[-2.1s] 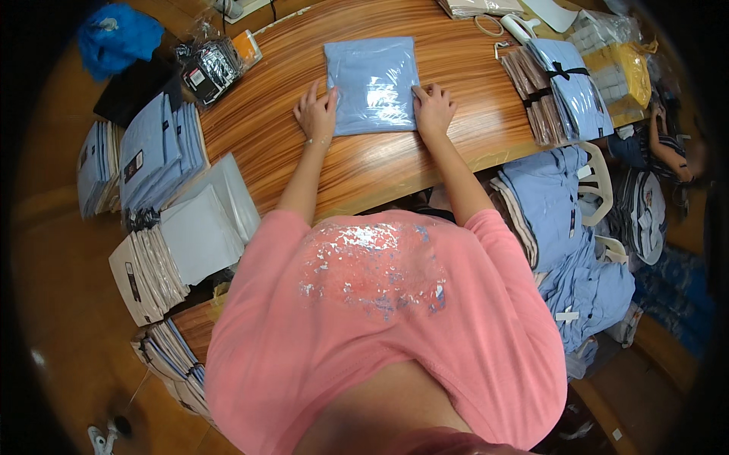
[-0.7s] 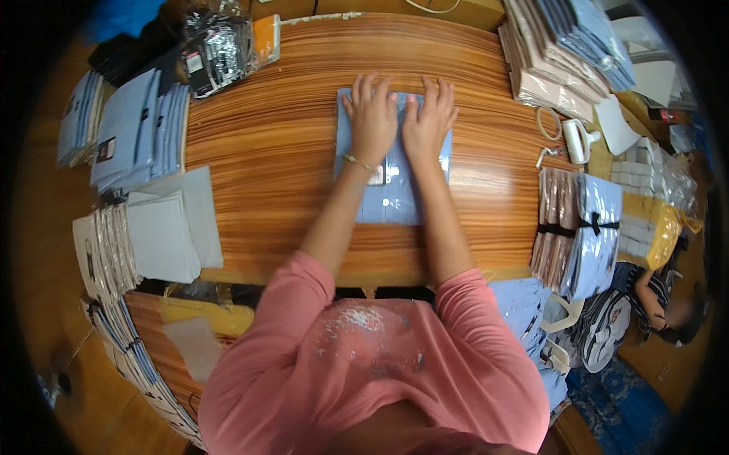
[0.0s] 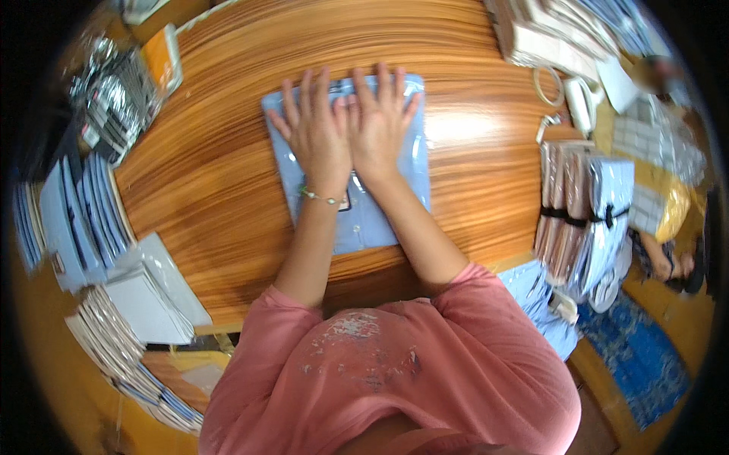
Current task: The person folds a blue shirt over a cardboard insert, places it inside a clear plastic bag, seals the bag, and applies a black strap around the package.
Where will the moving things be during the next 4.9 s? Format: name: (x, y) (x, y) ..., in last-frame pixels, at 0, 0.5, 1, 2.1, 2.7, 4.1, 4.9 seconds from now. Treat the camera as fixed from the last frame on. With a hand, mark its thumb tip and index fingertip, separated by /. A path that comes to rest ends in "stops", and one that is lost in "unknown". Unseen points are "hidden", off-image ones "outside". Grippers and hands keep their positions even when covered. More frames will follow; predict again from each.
stack of bagged blue shirts: (351, 163) (356, 157) (368, 209) (410, 257) (381, 250) (368, 230) (359, 239)
left hand: (341, 99)/(323, 72) (334, 145)/(325, 113) (345, 231)/(339, 200) (496, 291)/(503, 257) (385, 273)/(375, 256) (261, 234)/(262, 235) (286, 328)/(290, 327)
right hand: (345, 101)/(356, 73) (352, 125)/(365, 87) (359, 213)/(366, 178) (636, 222)/(646, 202) (476, 311)/(475, 287) (378, 242)/(366, 202) (354, 235)/(335, 216)

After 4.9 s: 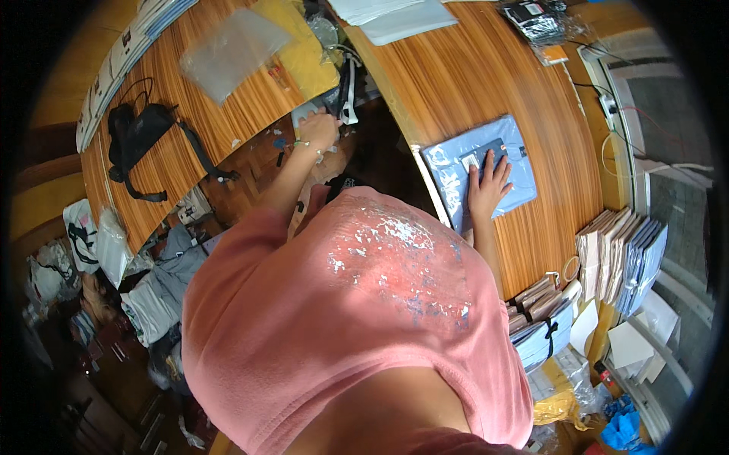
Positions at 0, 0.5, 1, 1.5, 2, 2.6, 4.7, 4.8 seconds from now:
black strap: (342, 91) (469, 130) (542, 138) (477, 169) (456, 118) (467, 119) (471, 118) (474, 124)
small thread snips: (558, 278) (558, 278) (558, 278) (558, 278) (560, 257) (550, 225) (535, 207) (539, 228)
left hand: (345, 119)/(336, 125) (459, 150)/(453, 140) (502, 72)/(496, 78) (439, 101)/(431, 101) (388, 78)/(382, 78) (402, 65)/(403, 67) (431, 79)/(443, 64) (436, 83)/(445, 68)
right hand: (477, 168)/(494, 153) (500, 156)/(483, 170) (567, 218)/(566, 217) (492, 240)/(494, 244) (538, 246)/(544, 251) (543, 234)/(550, 237) (523, 206)/(527, 207) (530, 223)/(531, 226)

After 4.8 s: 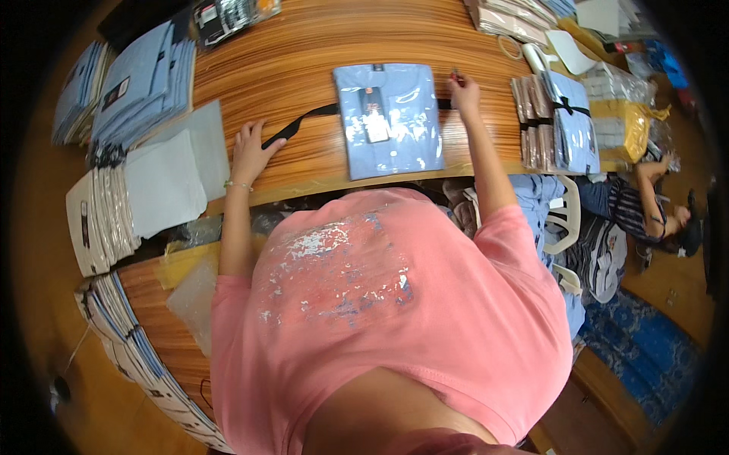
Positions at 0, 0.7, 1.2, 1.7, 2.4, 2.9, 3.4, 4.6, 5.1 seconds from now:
black strap: (330, 109) (336, 109) (366, 112) (385, 108) (389, 110) (410, 110) (415, 107) (416, 102) (413, 108)
small thread snips: (457, 77) (509, 66) stops
left hand: (279, 139)/(264, 124) (294, 90)/(301, 100) (402, 108)/(393, 97) (388, 105)/(380, 112) (389, 112)/(382, 109) (424, 115)/(420, 110) (419, 103)/(420, 107) (422, 101)/(422, 97) (409, 114)/(406, 102)
right hand: (448, 78)/(451, 77) (461, 98)/(464, 98) (403, 98)/(392, 87) (411, 122)/(414, 119) (417, 108)/(418, 104) (430, 114)/(433, 117) (432, 106)/(431, 104) (417, 105)/(413, 102) (432, 110)/(432, 103)

